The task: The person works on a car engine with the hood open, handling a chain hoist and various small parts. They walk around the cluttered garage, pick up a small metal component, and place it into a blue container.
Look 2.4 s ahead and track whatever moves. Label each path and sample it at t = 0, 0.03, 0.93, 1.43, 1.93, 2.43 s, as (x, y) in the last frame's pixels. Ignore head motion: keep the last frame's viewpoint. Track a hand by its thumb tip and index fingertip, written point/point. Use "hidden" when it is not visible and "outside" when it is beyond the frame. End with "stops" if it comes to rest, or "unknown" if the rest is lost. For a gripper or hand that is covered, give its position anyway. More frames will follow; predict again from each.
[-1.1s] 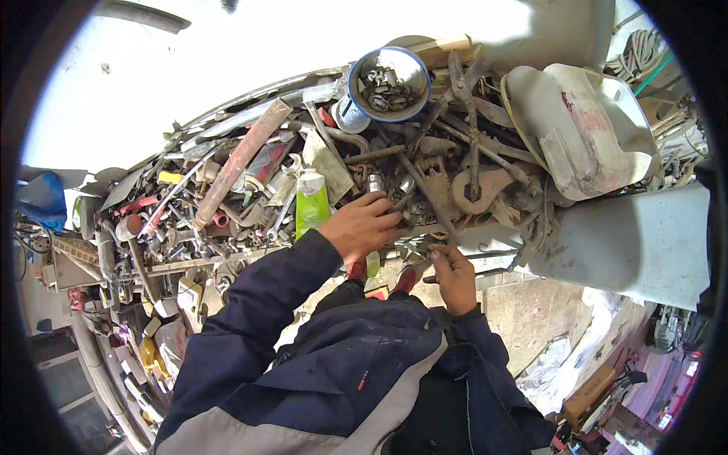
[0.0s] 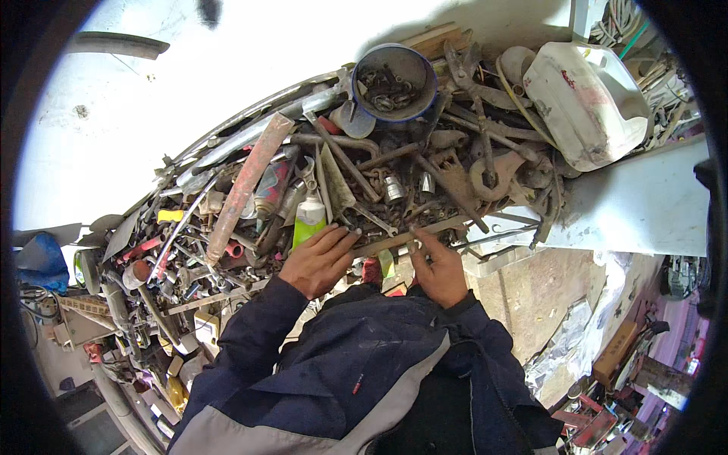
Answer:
small silver wrench: (373, 217) (373, 217) hidden hidden (347, 218) (360, 234)
small dark metal bolt: (422, 250) (421, 251) (453, 291) (502, 301) (505, 304) (491, 303)
left hand: (345, 264)/(352, 250) (343, 264)/(349, 250) (359, 257)/(370, 238) (355, 253)/(361, 232) (351, 259)/(357, 240) (359, 259)/(367, 248)
right hand: (413, 250)/(417, 230) (411, 251)/(414, 231) (444, 288)/(441, 282) (497, 298)/(494, 294) (499, 300)/(496, 298) (484, 302)/(483, 300)

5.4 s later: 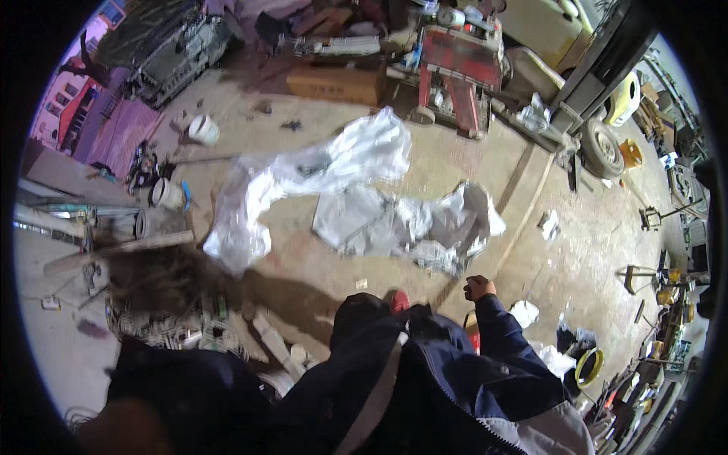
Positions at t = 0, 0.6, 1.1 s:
small silver wrench: hidden (366, 84) (416, 36)
right hand: (466, 281)/(464, 281) (476, 284)/(480, 286) (484, 204)/(484, 207)

